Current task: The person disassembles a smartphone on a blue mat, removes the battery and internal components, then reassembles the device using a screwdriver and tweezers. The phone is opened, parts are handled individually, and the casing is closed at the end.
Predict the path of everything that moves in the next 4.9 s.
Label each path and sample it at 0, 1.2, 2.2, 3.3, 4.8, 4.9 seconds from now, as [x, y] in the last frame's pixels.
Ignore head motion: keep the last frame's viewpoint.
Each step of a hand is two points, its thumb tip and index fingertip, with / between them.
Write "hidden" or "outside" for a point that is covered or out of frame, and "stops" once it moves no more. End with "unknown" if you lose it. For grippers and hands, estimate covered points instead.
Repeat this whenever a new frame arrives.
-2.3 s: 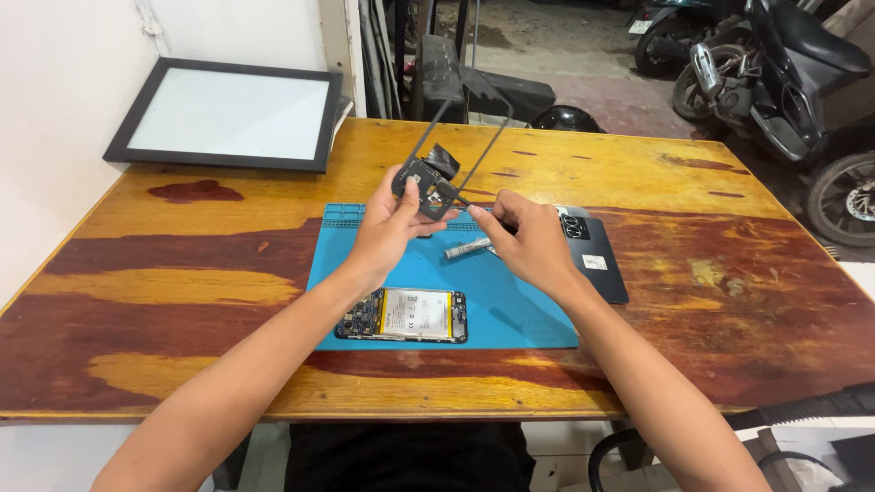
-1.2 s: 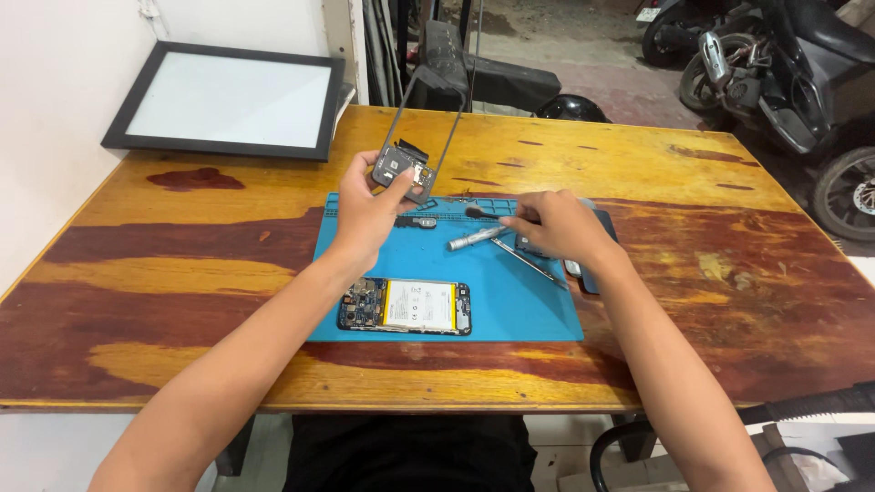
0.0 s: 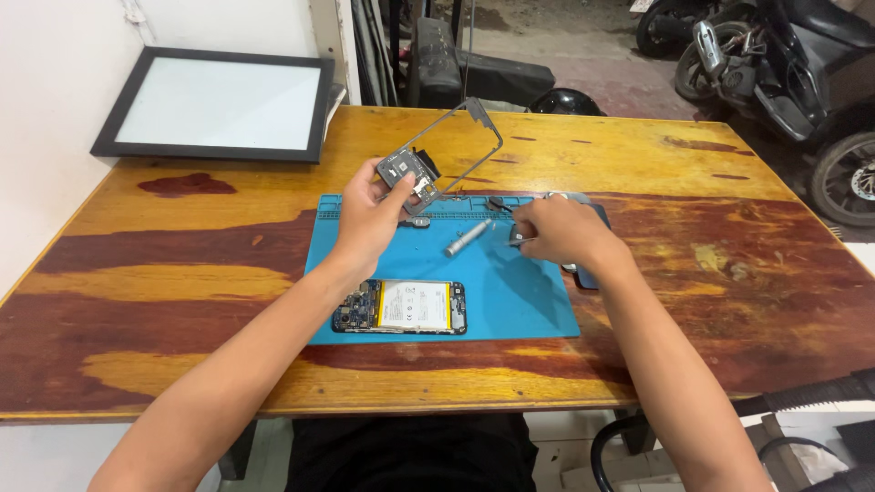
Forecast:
thin metal pry tool: [525, 239] [467, 203] [461, 205] stops
left hand: [412, 176]/[408, 166] [434, 198]/[421, 195] [440, 197]/[420, 193] [443, 199]/[416, 195] stops
right hand: [531, 252]/[538, 240] [467, 215]/[469, 208] [461, 215]/[466, 213] [458, 213]/[467, 220] stops

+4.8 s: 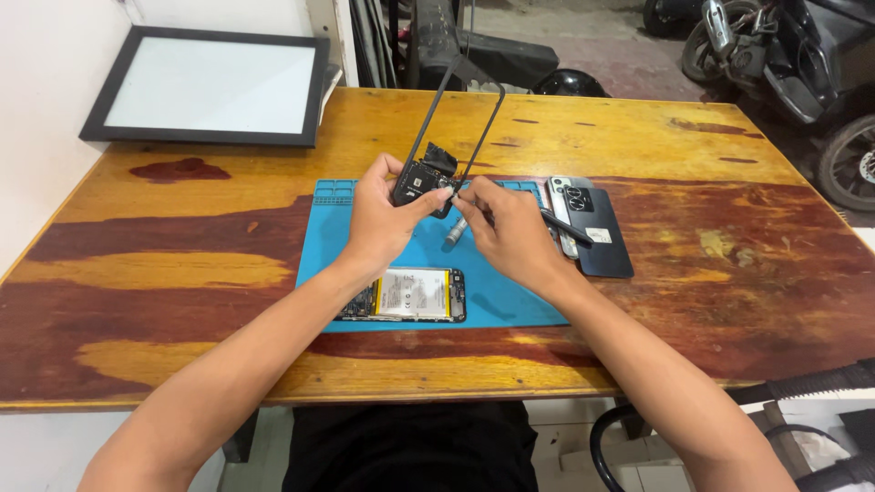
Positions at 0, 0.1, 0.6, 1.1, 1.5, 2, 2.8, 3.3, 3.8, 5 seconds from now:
black phone mid-frame: [447, 138] [447, 140] [445, 138] [454, 144] [459, 163] [476, 236] stops
thin metal pry tool: [457, 195] [458, 197] [456, 196] [459, 200] [487, 175] [485, 190] [476, 207] [471, 211] stops
left hand: [445, 189]/[415, 181] [444, 192]/[417, 181] [441, 193]/[418, 181] [446, 196]/[424, 186] [430, 183]/[437, 177] [452, 228]/[457, 215] [453, 235]/[460, 224] stops
right hand: [456, 204]/[466, 209] [457, 203]/[467, 209] [457, 205]/[467, 212] [462, 205]/[473, 212] [491, 166]/[497, 181] [487, 170]/[494, 179] [480, 185]/[481, 192] [471, 192]/[473, 199] stops

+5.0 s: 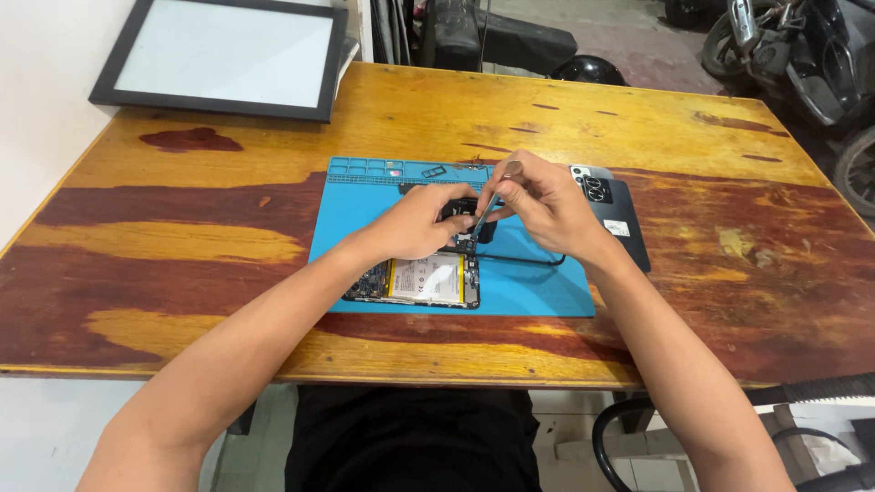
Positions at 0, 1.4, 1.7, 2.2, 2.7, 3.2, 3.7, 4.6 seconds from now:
thin metal pry tool: [492, 201] [494, 196] [489, 197] [494, 197] [489, 198] [490, 196] [488, 195] [525, 176]
left hand: [474, 220]/[480, 209] [475, 221]/[480, 211] [473, 220]/[480, 210] [474, 222]/[479, 211] [474, 220]/[481, 213] [476, 220]/[479, 214] [474, 219]/[479, 212] [472, 241]/[476, 212]
right hand: [500, 183]/[497, 191] [494, 184]/[494, 191] [492, 187]/[494, 193] [492, 184]/[495, 191] [489, 188]/[491, 192] [491, 184]/[493, 188] [488, 187]/[491, 194] [528, 148]/[540, 164]

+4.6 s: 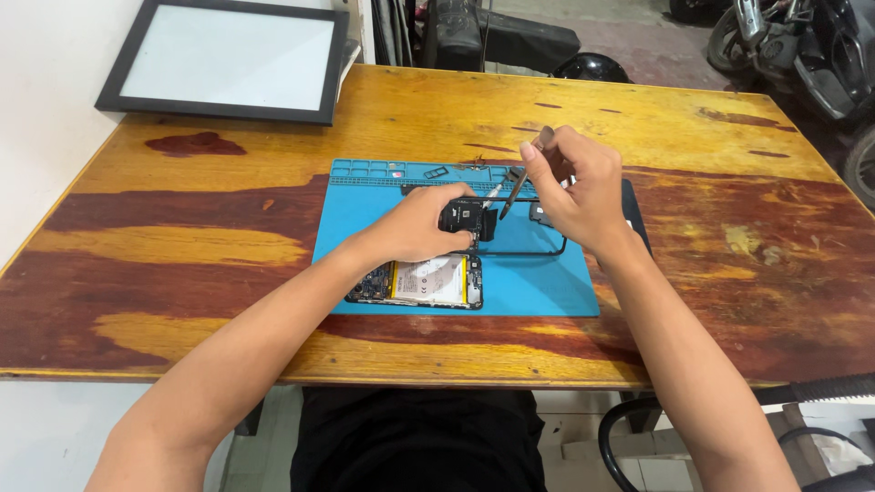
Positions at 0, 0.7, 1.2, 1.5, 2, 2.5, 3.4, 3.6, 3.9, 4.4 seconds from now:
black phone mid-frame: [502, 225] [499, 225] [499, 225] [497, 227] [498, 225] [498, 225] [507, 210] [501, 197] [490, 192] [447, 191]
thin metal pry tool: [524, 174] [509, 184] [493, 190] [490, 199] [543, 150] [524, 179] [750, 312] [632, 292] [591, 265] [497, 203]
left hand: [471, 239]/[475, 210] [465, 250]/[473, 206] [452, 257]/[478, 201] [455, 258]/[479, 200] [452, 254]/[475, 204] [454, 252]/[475, 206] [450, 230]/[469, 193] [455, 227]/[469, 192] [443, 219]/[454, 185] [408, 208]/[425, 181]
right hand: [526, 145]/[538, 161] [515, 154]/[519, 167] [499, 166]/[504, 173] [491, 180]/[501, 186] [527, 151]/[520, 158] [509, 180]/[516, 189] [582, 340]/[587, 333] [588, 356]/[593, 347] [581, 360]/[583, 344] [464, 206]/[473, 174]

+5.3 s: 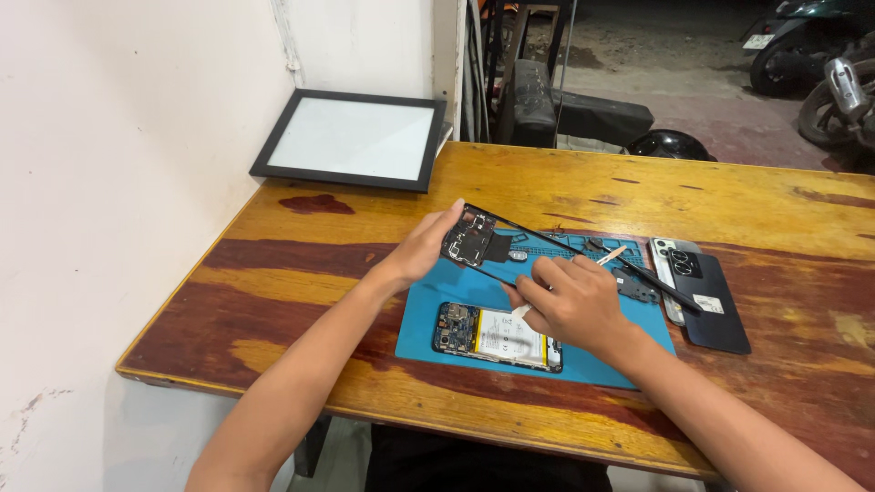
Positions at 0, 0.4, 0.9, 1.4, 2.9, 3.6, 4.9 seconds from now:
black phone mid-frame: [509, 254] [506, 250] [522, 259] [531, 243] [492, 325] [490, 328] [485, 327]
thin metal pry tool: [591, 268] [558, 258] [565, 247] [564, 246] [511, 297] [508, 307] [527, 306]
left hand: [458, 201]/[485, 228] [440, 186]/[477, 215] [480, 227]/[492, 244] [470, 210]/[491, 246] [481, 285]/[470, 288] [478, 300]/[469, 296] [480, 304]/[475, 295]
right hand: [507, 288]/[529, 291] [537, 247]/[550, 257] [545, 241]/[551, 261] [555, 230]/[552, 254] [506, 297]/[530, 307] [502, 308]/[521, 307] [529, 379]/[521, 303]

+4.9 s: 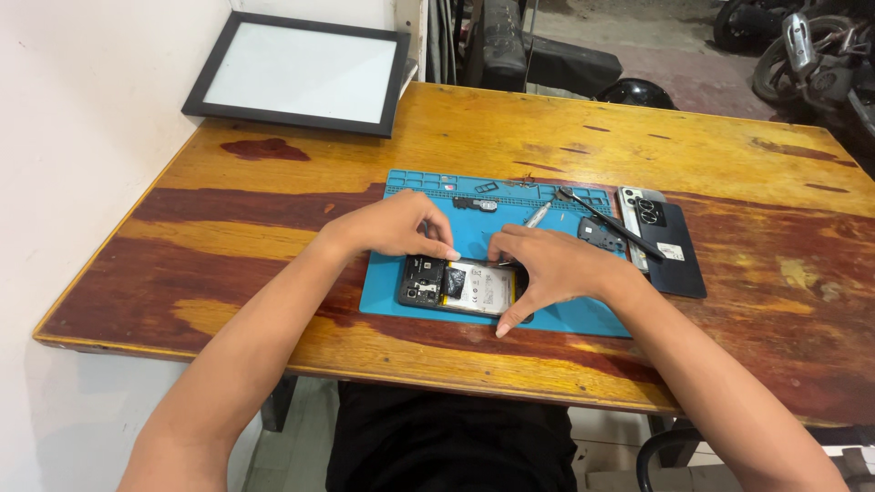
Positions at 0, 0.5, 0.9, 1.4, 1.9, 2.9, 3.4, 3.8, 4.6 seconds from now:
black phone mid-frame: [459, 286] [466, 284] [471, 284] [471, 286] [470, 286] [476, 284] [480, 279] [481, 283] [477, 287]
thin metal pry tool: [503, 264] [501, 257] [514, 256] [521, 260] [539, 252] [515, 250] [515, 250] [515, 250] hidden
left hand: [455, 262]/[449, 253] [409, 323]/[446, 253] [412, 321]/[460, 239] [411, 320]/[446, 259] [411, 325]/[470, 249] [470, 329]/[502, 266] [469, 318]/[499, 257] [474, 322]/[495, 257] [477, 327]/[488, 251]
right hand: [503, 337]/[496, 261] [504, 337]/[497, 261] [521, 326]/[500, 256] [528, 326]/[504, 259] [536, 318]/[518, 248] [533, 322]/[530, 253] [529, 313]/[544, 276] [530, 320]/[539, 275] [520, 319]/[501, 251]

